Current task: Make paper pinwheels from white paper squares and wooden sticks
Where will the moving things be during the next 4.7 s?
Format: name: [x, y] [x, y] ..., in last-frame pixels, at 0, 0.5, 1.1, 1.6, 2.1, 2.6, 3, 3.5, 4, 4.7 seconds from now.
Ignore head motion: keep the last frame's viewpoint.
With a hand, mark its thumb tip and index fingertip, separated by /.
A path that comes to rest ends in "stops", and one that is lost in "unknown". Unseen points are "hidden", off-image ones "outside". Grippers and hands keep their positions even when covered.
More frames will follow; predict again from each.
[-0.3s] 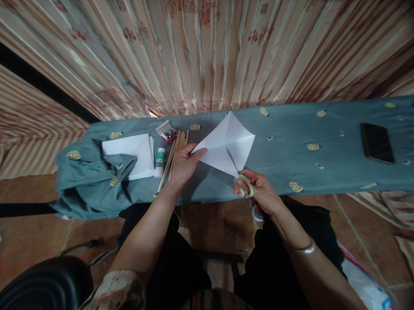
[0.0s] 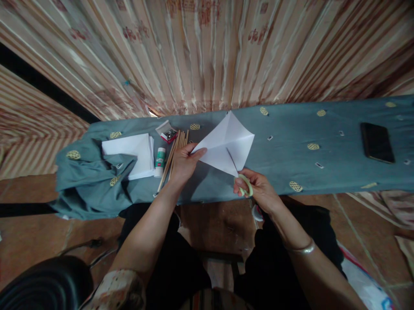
creased white paper square: [224, 143] [224, 143] [216, 143] [232, 171] [242, 150] [224, 149] [211, 140] [197, 130] [197, 128] [204, 131]
scissors with pale green handles: [238, 175] [237, 177] [280, 170] [263, 162] [258, 155] [242, 159] [239, 159] [222, 180] stops
left hand: [207, 150]/[206, 149] [206, 150]/[204, 148] [199, 148]/[197, 145] [217, 166]/[214, 163] [229, 169]/[224, 153] [225, 165]/[222, 158] [215, 151]/[207, 143] [203, 142]/[194, 137] [201, 141]/[195, 137] [208, 145]/[202, 136]
right hand: [234, 179]/[234, 180] [233, 183]/[231, 179] [277, 178]/[263, 170] [252, 172]/[255, 159] [247, 162]/[252, 150] [234, 165]/[245, 147] [229, 166]/[237, 152] [217, 187]/[213, 185] [215, 189]/[212, 185] [215, 185]/[212, 184]

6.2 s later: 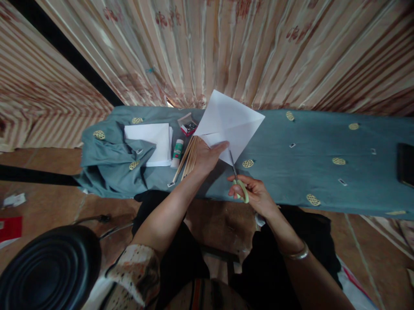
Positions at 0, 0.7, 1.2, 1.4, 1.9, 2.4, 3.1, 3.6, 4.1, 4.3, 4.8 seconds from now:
creased white paper square: [226, 127] [227, 126] [226, 127] [229, 129] [231, 133] [235, 135] [237, 137] [238, 138] stops
scissors with pale green handles: [236, 177] [237, 177] [238, 177] [239, 177] [240, 175] [241, 175] [242, 174] stops
left hand: [229, 142]/[224, 135] [228, 140]/[221, 132] [226, 143]/[221, 137] [229, 145]/[224, 139] [232, 148]/[226, 140] [235, 151]/[227, 142] [237, 153]/[230, 150] stops
right hand: [232, 186]/[226, 183] [231, 186]/[227, 184] [232, 186]/[229, 183] [233, 186]/[230, 183] [234, 185]/[231, 181] [235, 183]/[233, 183] [234, 183]/[234, 186] [235, 183]/[235, 185] [236, 181]/[236, 186] [236, 182]/[236, 186] [236, 182]/[239, 188]

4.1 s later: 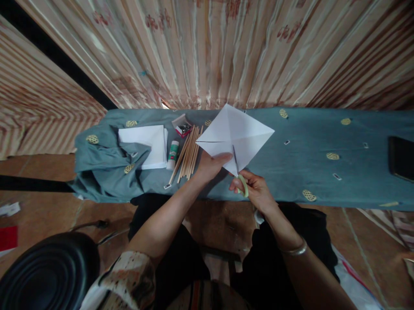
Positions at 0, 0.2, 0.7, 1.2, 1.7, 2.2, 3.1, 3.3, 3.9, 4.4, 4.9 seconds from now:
creased white paper square: [232, 139] [232, 140] [233, 140] [233, 141] [219, 129] [243, 150] [247, 149] [236, 143] [218, 111] [212, 113] [207, 113]
scissors with pale green handles: [238, 172] [238, 172] [239, 173] [239, 172] [242, 178] [301, 155] [289, 155] [279, 153] [246, 166] [234, 168] [229, 167]
left hand: [234, 154]/[226, 151] [232, 154]/[226, 151] [232, 156]/[226, 152] [234, 156]/[227, 153] [222, 145]/[212, 135] [230, 159]/[226, 152] [249, 161]/[241, 156] [242, 155]/[231, 147] [226, 127]/[216, 118] [217, 128]/[209, 123] [214, 128]/[207, 122]
right hand: [231, 181]/[232, 186] [231, 182]/[232, 185] [231, 181]/[235, 187] [230, 182]/[233, 186] [237, 188]/[234, 186] [295, 158]/[281, 154] [271, 154]/[275, 156] [270, 152]/[263, 155] [247, 170]/[232, 170] [232, 172]/[221, 175] [229, 169]/[217, 173]

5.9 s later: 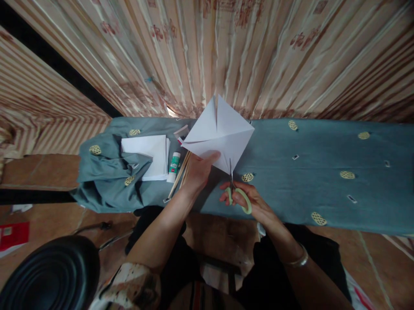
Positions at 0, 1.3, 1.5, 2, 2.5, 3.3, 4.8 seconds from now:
creased white paper square: [219, 136] [217, 137] [217, 136] [216, 137] [218, 137] [222, 142] [225, 147]
left hand: [222, 151]/[217, 149] [221, 152]/[216, 144] [220, 152]/[215, 142] [220, 151]/[215, 147] [221, 152]/[216, 148] [224, 156]/[219, 149] [228, 161]/[221, 151]

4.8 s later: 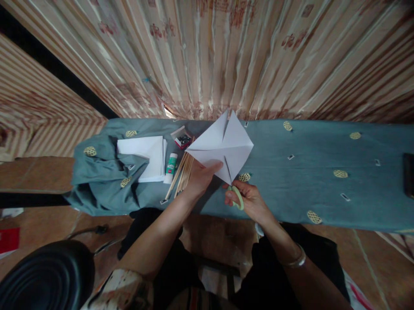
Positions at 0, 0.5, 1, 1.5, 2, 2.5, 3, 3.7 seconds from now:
creased white paper square: [222, 147] [223, 147] [224, 149] [223, 149] [223, 149] [215, 143] [234, 166] [249, 166]
scissors with pale green handles: [232, 185] [233, 185] [234, 185] [233, 185] [233, 185] [238, 192] [294, 173] [280, 171]
left hand: [224, 162]/[218, 152] [225, 163]/[218, 153] [225, 164]/[218, 153] [225, 164]/[217, 152] [225, 165]/[218, 154] [216, 158]/[212, 147] [231, 180]/[227, 168] [236, 168]/[239, 166]
right hand: [222, 194]/[225, 193] [223, 193]/[225, 192] [224, 192]/[224, 192] [223, 192]/[224, 193] [225, 191]/[226, 194] [235, 200]/[229, 201] [271, 183]/[277, 170] [258, 178]/[266, 173]

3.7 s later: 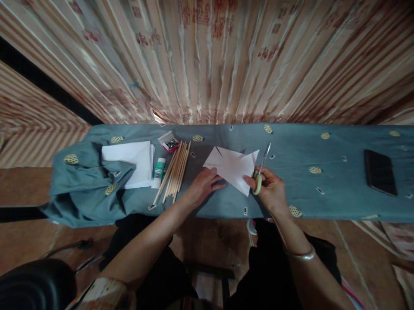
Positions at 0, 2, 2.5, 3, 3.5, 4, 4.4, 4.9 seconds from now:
creased white paper square: [233, 167] [204, 145] [203, 145] [204, 145] [204, 145] [206, 149] [208, 149] [211, 152]
scissors with pale green handles: [261, 171] [218, 192] [218, 192] [216, 191] [217, 191] stops
left hand: [219, 170]/[224, 168] [209, 158]/[198, 146] [208, 157]/[198, 146] unknown
right hand: [242, 178]/[250, 173] [209, 202]/[209, 199] [209, 201]/[210, 199] [206, 202]/[209, 199] [207, 201]/[211, 199] stops

